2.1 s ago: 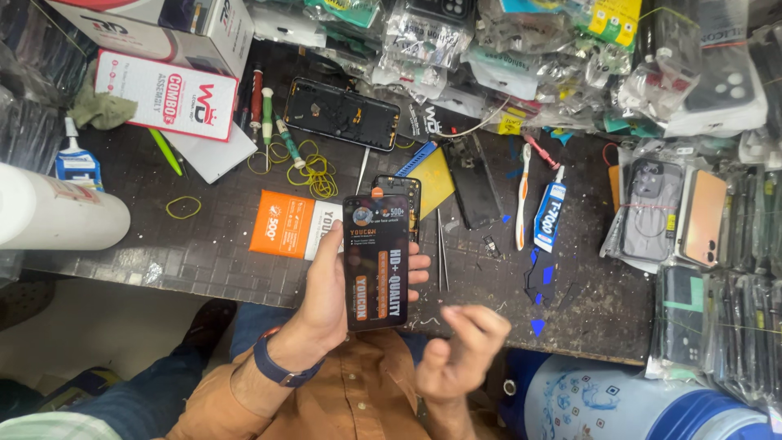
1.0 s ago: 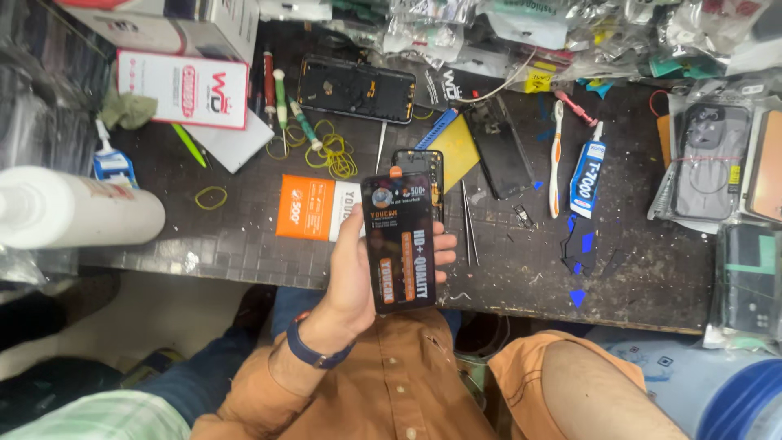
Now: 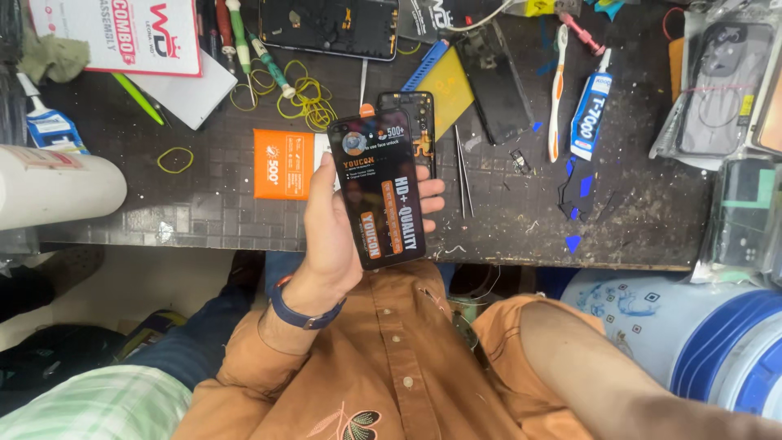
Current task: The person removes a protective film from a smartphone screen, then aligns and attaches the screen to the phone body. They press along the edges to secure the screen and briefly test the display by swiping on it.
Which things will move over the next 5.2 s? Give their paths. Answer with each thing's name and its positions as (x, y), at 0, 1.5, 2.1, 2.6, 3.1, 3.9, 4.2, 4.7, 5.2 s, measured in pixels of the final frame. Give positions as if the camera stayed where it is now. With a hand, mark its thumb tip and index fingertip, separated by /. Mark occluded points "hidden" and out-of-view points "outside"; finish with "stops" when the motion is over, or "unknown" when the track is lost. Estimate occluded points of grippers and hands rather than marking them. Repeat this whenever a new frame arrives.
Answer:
smartphone with printed screen film: (378, 189) (382, 190) (373, 187) (365, 184) (364, 183) (382, 199) (385, 202) stops
left hand: (324, 152)/(421, 165) (323, 156)/(421, 165) (316, 153)/(411, 160) (302, 152)/(404, 161) (302, 154)/(398, 159) (332, 165)/(396, 161) (335, 167)/(399, 164) (330, 167)/(407, 171) (338, 175)/(408, 176)
right hand: (773, 331)/outside (413, 229)/(449, 198) (422, 230)/(446, 202) (426, 241)/(432, 217) (381, 254)/(380, 217) (417, 204)/(421, 141) (433, 233)/(404, 185) (454, 265)/(421, 209) (404, 259)/(403, 188)

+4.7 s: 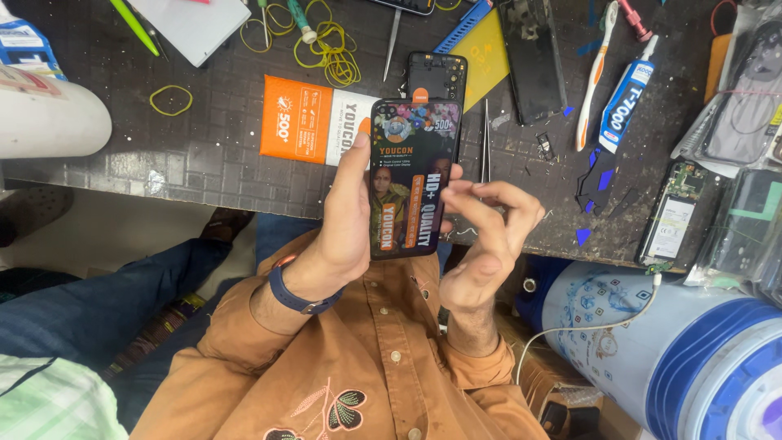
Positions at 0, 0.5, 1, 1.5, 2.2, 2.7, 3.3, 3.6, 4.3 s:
right hand: (493, 262)/(453, 191) (439, 251)/(438, 165) (415, 237)/(430, 162) (397, 249)/(414, 171) (394, 251)/(413, 175) (407, 244)/(430, 172) (391, 255)/(401, 182) (431, 245)/(447, 175) (477, 292)/(452, 201)

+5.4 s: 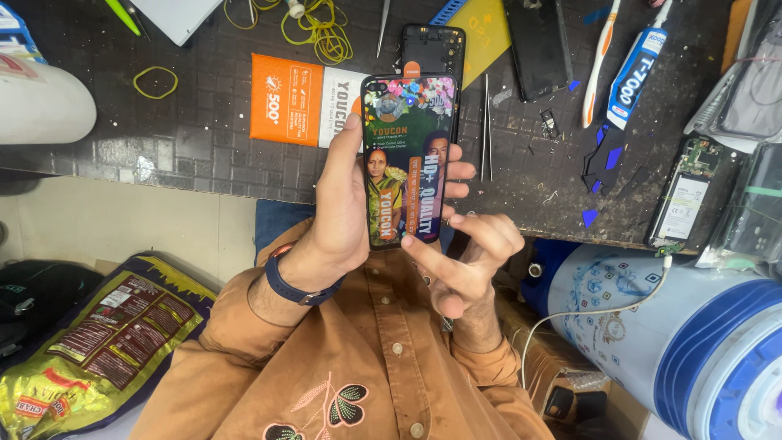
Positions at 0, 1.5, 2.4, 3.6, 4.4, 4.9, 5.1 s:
smartphone with printed screen film: (406, 161) (405, 167) (405, 166) (395, 156) (384, 142) (410, 165) (416, 165)
left hand: (346, 112)/(447, 135) (347, 125)/(437, 137) (353, 129)/(424, 132) (335, 113)/(436, 131) (320, 103)/(435, 117) (353, 109)/(449, 140) (363, 114)/(451, 144)
right hand: (445, 317)/(405, 239) (434, 286)/(417, 200) (412, 250)/(415, 153) (392, 280)/(389, 197) (428, 296)/(410, 227) (430, 317)/(416, 228) (434, 303)/(426, 205)

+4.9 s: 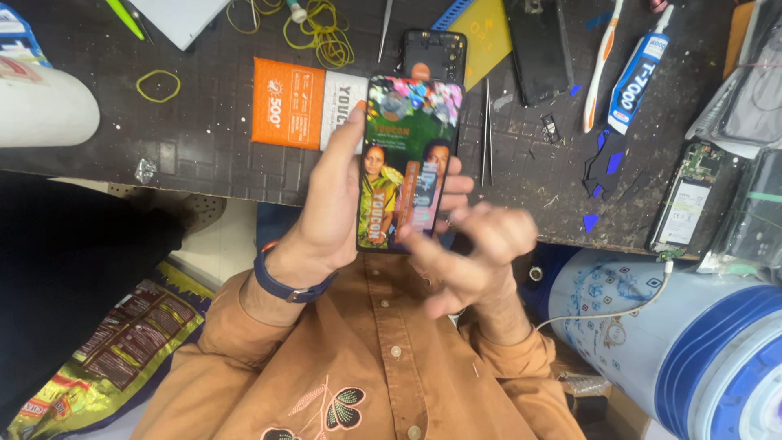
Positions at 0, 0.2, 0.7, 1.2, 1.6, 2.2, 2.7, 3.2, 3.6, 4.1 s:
smartphone with printed screen film: (407, 165) (412, 165) (419, 177) (423, 182) (422, 183) (404, 163) (398, 157) (385, 150) (382, 148) (404, 166)
left hand: (349, 109)/(446, 140) (358, 114)/(448, 144) (376, 131)/(448, 154) (375, 135)/(437, 141) (375, 135)/(442, 146) (342, 116)/(438, 131) (335, 116)/(440, 134) (322, 116)/(434, 127) (321, 113)/(434, 124) (342, 120)/(432, 128)
right hand: (427, 318)/(413, 228) (430, 304)/(423, 205) (412, 294)/(401, 197) (406, 260)/(409, 159) (423, 240)/(428, 139) (409, 305)/(405, 221) (419, 302)/(413, 222) (415, 309)/(409, 229) (440, 298)/(428, 226) (431, 309)/(410, 227)

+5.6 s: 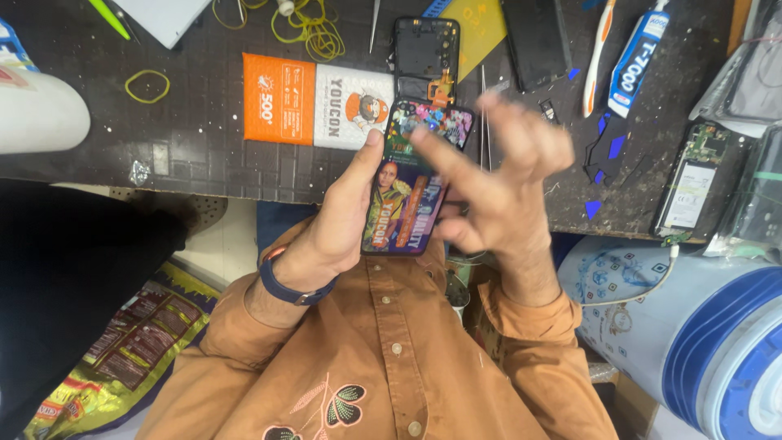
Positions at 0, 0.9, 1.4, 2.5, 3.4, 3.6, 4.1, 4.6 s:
smartphone with printed screen film: (413, 178) (394, 157) (387, 153) (336, 150) (328, 141) (341, 142) (342, 159) (334, 147)
black phone back housing: (425, 66) (425, 66) (425, 66) (425, 66) (446, 96) (426, 118) (383, 137) (385, 129)
left hand: (369, 131)/(444, 153) (331, 116)/(434, 136) (324, 116)/(431, 129) (268, 124)/(374, 95) (289, 121)/(370, 83) (329, 129)/(380, 79) (363, 129)/(377, 75) (370, 140)/(376, 78)
right hand: (436, 238)/(419, 136) (439, 305)/(425, 223) (455, 244)/(458, 198) (383, 215)/(395, 184) (485, 133)/(497, 133) (456, 161)/(474, 164) (405, 198)/(426, 183) (406, 190)/(432, 166)

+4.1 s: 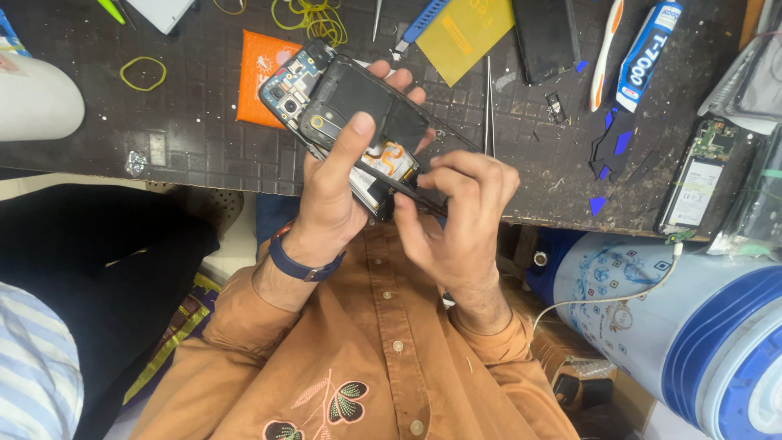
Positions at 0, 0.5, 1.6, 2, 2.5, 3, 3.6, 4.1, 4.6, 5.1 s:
smartphone with printed screen film: (342, 153) (334, 140) (338, 135) (364, 148) (386, 181) (390, 189) (379, 176) stops
black phone back housing: (385, 128) (388, 120) (388, 121) (394, 114) (383, 117) (386, 120) (380, 120) (378, 120) stops
left hand: (364, 121)/(378, 66) (371, 132)/(377, 70) (381, 137)/(381, 74) (308, 115)/(391, 92) (344, 126)/(417, 116) (365, 127)/(426, 119) (342, 125)/(419, 116) (341, 124)/(417, 117) (341, 127)/(414, 120) (336, 129)/(408, 120)
right hand: (407, 192)/(428, 177) (407, 184)/(435, 159) (391, 169)/(406, 153) (394, 157)/(412, 141) (396, 159)/(402, 140) (398, 158)/(401, 138) (396, 160)/(402, 141) (395, 159)/(395, 142) stops

